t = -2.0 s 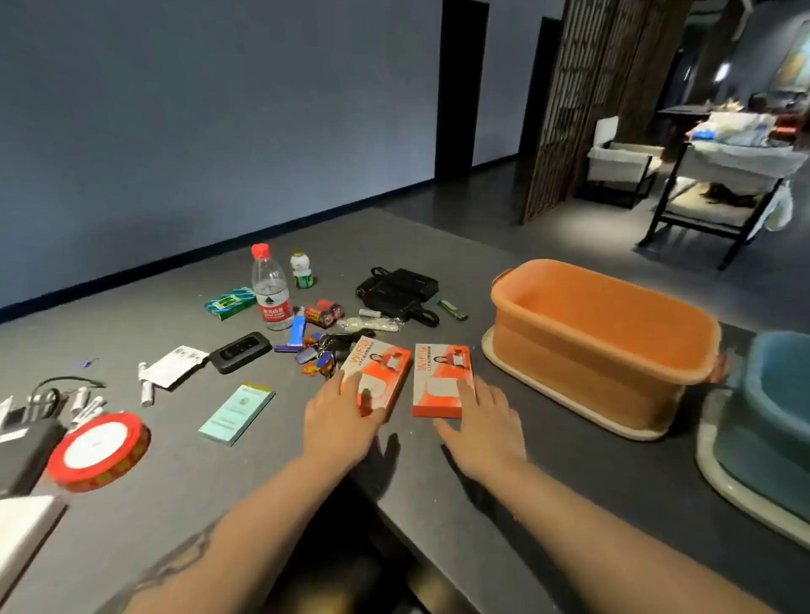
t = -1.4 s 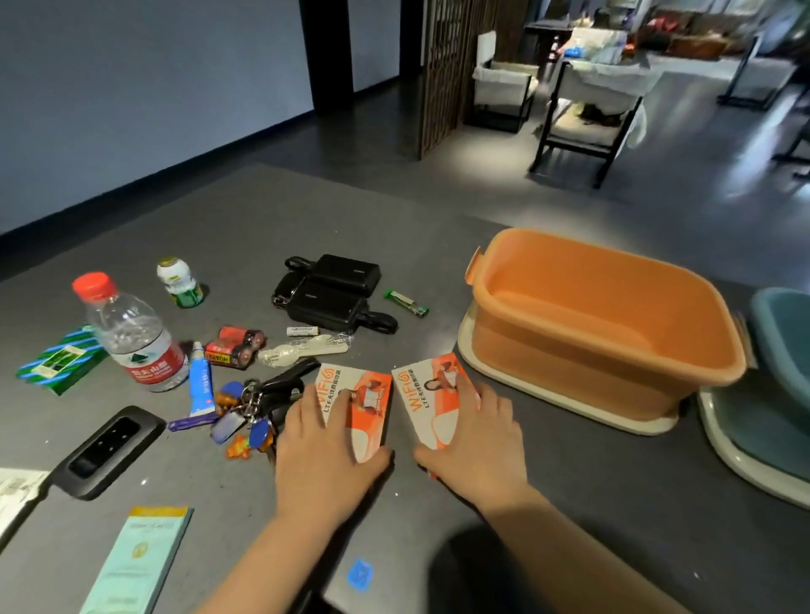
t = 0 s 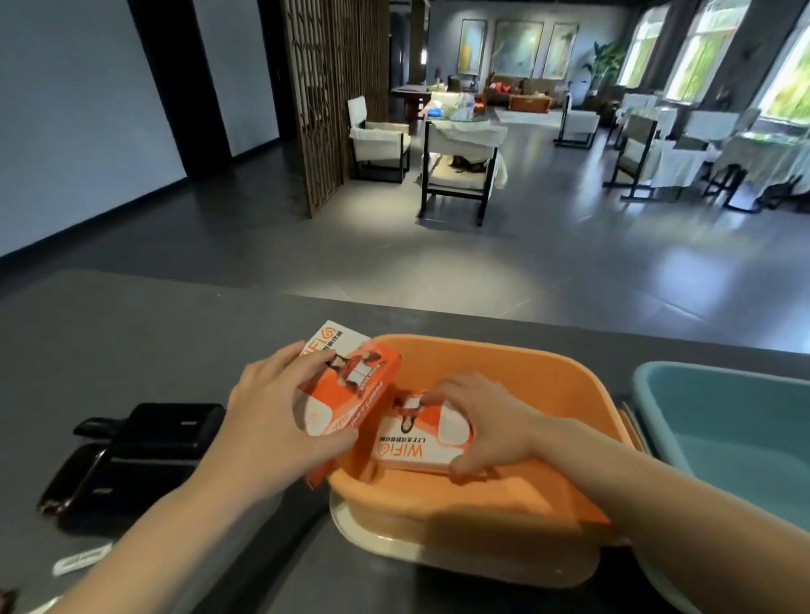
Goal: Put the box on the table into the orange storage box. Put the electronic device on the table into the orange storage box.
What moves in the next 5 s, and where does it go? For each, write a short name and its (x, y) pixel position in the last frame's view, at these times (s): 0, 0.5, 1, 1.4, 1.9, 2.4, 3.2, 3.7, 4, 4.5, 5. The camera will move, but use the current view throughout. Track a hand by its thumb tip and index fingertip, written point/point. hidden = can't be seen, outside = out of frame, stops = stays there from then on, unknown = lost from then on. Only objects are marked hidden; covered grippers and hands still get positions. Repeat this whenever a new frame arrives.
orange and white WiFi box: (344, 377) (372, 376) (465, 424) (451, 422) (421, 434) stops
orange and white WiFi box: (424, 432) (423, 440) (429, 466) stops
black power bank with loop cable: (171, 427) (171, 427) (171, 427) (171, 427) (171, 427) (171, 427) (157, 423) (139, 368) (298, 331) (466, 393) (441, 395)
black power bank with loop cable: (130, 491) (130, 491) (130, 491) (130, 491) (130, 491) (130, 491) (147, 496) (141, 486) (173, 399) (316, 373) (349, 373)
left hand: (360, 434)/(337, 346) (386, 435)/(365, 343) (453, 462)/(483, 384) (422, 457)/(463, 394) (390, 393)/(393, 355) (84, 561)/(90, 511) (129, 539)/(159, 452) (150, 529)/(149, 474) (201, 440)/(163, 378) (344, 420)/(302, 351) (373, 422)/(340, 349)
right hand: (447, 469)/(421, 396) (449, 472)/(422, 401) (529, 414)/(524, 377) (499, 421)/(492, 380) (462, 416)/(451, 376) (186, 514)/(157, 476) (154, 461)/(175, 410) (131, 410)/(171, 345) (300, 378)/(317, 301) (462, 430)/(468, 371) (446, 426)/(430, 380)

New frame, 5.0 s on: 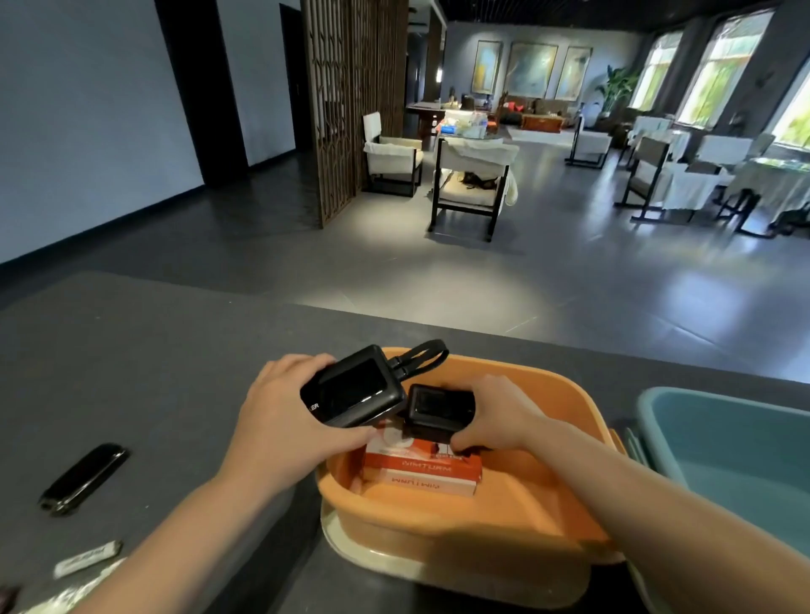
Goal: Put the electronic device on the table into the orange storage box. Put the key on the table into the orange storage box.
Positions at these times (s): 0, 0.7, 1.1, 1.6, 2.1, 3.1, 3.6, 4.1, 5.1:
black power bank with loop cable: (443, 413) (432, 426) (451, 416) stops
black power bank with loop cable: (353, 387) (374, 391) (389, 400) (438, 442) (450, 462) (428, 488) (405, 499) (402, 501) hidden
left hand: (375, 438)/(345, 364) (393, 439)/(365, 365) (407, 449)/(380, 367) (443, 494)/(432, 408) (447, 512)/(445, 432) (402, 418)/(411, 410) (403, 420)/(411, 408) (397, 441)/(408, 425) outside
right hand: (447, 445)/(434, 397) (435, 458)/(436, 418) (451, 445)/(442, 392) (535, 437)/(522, 377) (462, 498)/(449, 428) (450, 531)/(439, 456) (419, 516)/(421, 466) (421, 507)/(412, 474) outside

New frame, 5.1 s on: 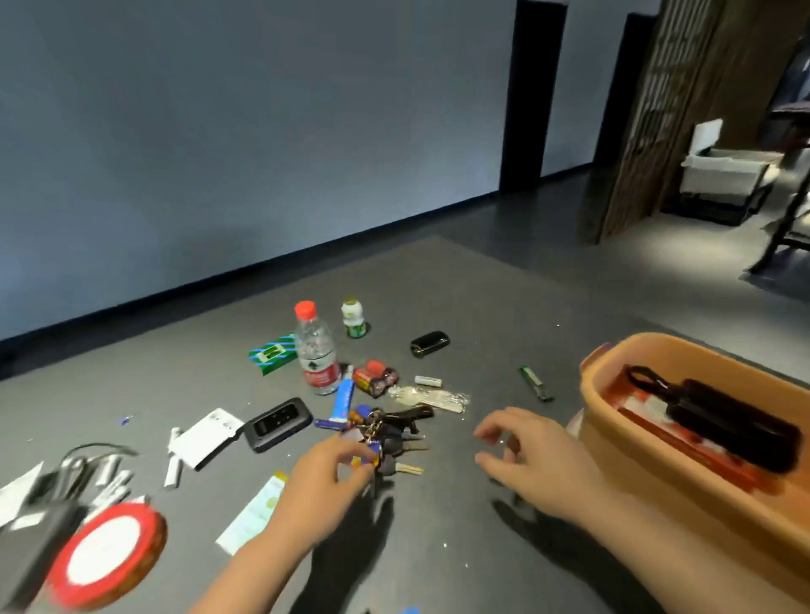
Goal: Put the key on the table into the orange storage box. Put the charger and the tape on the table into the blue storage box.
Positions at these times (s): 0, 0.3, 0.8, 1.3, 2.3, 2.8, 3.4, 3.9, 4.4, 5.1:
key bunch with brown charm and black strap: (380, 419) (380, 419) (381, 424) (422, 471) (540, 383) (777, 382) (779, 463) (796, 513) hidden hidden
key bunch with blue fob and orange charm: (382, 458) (382, 458) (389, 467) (448, 477) (660, 480) outside outside outside hidden hidden
left hand: (374, 467)/(380, 460) (297, 489)/(304, 481) (359, 413)/(368, 397) (416, 470)/(417, 451) (556, 339)/(534, 337) outside outside outside (635, 402)/(644, 389) (178, 518)/(185, 500)
right hand: (474, 457)/(476, 443) (404, 469)/(396, 461) (381, 450)/(387, 441) (450, 458)/(444, 449) (689, 441)/(690, 427) outside outside outside (727, 393)/(714, 383) (277, 470)/(254, 465)

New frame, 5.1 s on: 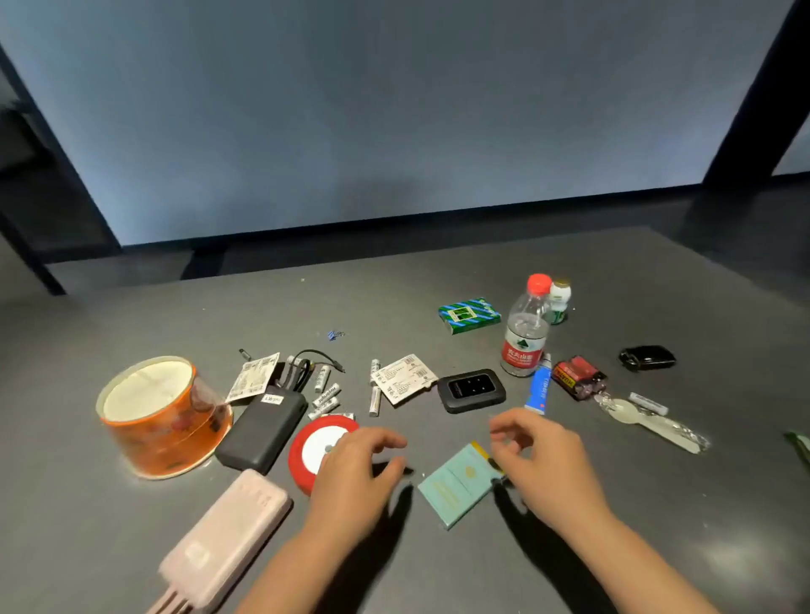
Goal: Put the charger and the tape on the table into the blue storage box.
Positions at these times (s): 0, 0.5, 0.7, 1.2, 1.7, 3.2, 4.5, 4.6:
black charger with cable: (263, 428) (259, 419) (272, 409) (265, 375) (287, 380) hidden hidden hidden
red tape roll with white center: (323, 452) (323, 452) (323, 452) (323, 452) (361, 427) hidden hidden hidden
left hand: (402, 456)/(409, 442) (264, 438)/(251, 409) (292, 423)/(256, 386) (290, 404)/(253, 355) (310, 416)/(280, 356) unknown
right hand: (502, 449)/(486, 438) (342, 435)/(326, 429) (363, 417)/(347, 409) (345, 425)/(348, 396) (339, 467)/(365, 393) unknown

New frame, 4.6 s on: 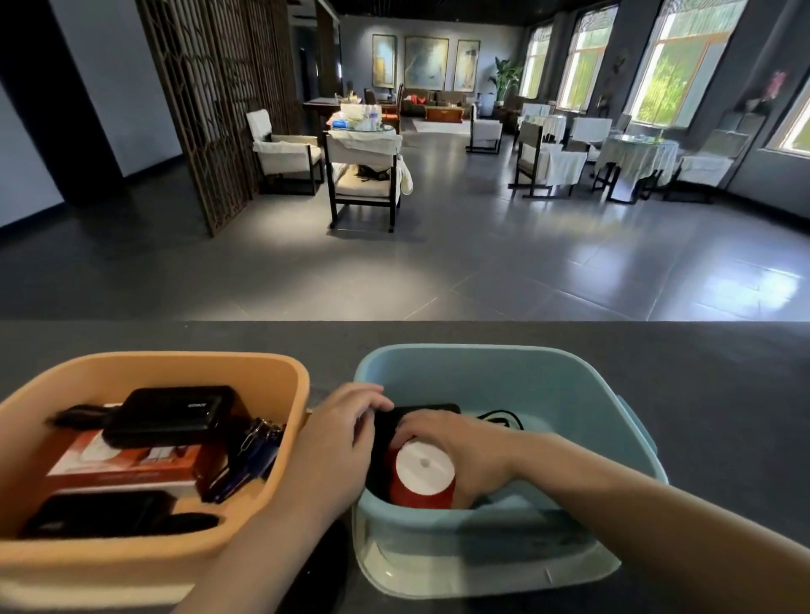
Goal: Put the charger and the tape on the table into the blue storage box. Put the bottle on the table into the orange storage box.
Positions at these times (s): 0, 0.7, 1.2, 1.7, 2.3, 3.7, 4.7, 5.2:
water bottle with red cap: outside outside outside outside outside (102, 404) (208, 453) (237, 449)
small white and green bottle: hidden hidden outside outside outside outside (227, 478) (211, 469)
left hand: (371, 410)/(395, 407) (313, 441)/(322, 422) outside unknown
right hand: (444, 507)/(393, 440) (397, 435)/(372, 401) outside unknown

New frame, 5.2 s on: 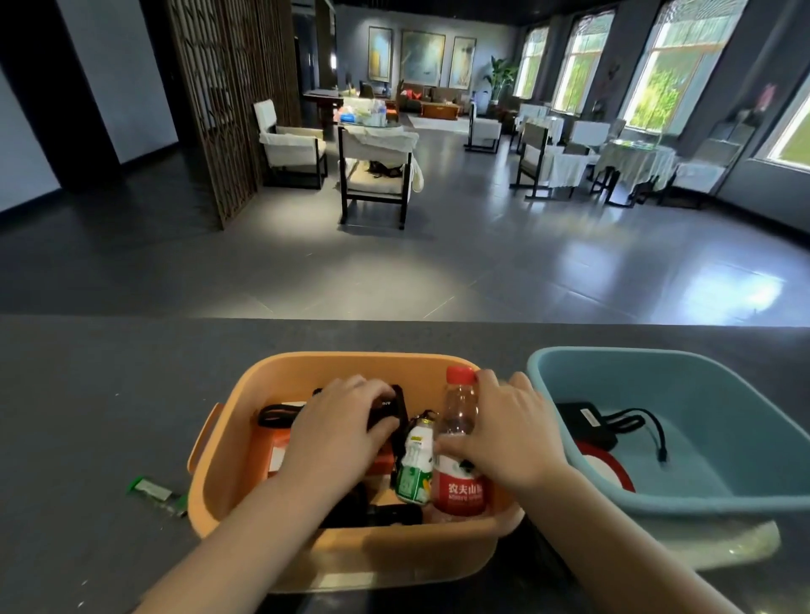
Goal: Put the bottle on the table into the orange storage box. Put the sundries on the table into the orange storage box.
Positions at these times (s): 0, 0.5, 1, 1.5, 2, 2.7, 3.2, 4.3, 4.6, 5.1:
water bottle with red cap: (459, 446) (446, 435) (446, 435) (446, 435) (446, 435) (446, 435) (446, 435) (446, 435) (446, 435) hidden
red battery pack: outside outside outside outside outside outside outside (309, 484) (275, 519) hidden
wrapped plastic cutlery: outside outside outside outside outside outside (52, 613) (355, 448) (343, 489) (343, 489)
left hand: (401, 411)/(401, 385) (378, 424)/(381, 402) (230, 510)/(232, 475) unknown
right hand: (430, 433)/(467, 383) (423, 433)/(437, 398) (305, 509)/(304, 439) outside outside outside outside (362, 460)/(364, 474) (361, 470)/(356, 455) (60, 599)/(13, 591)

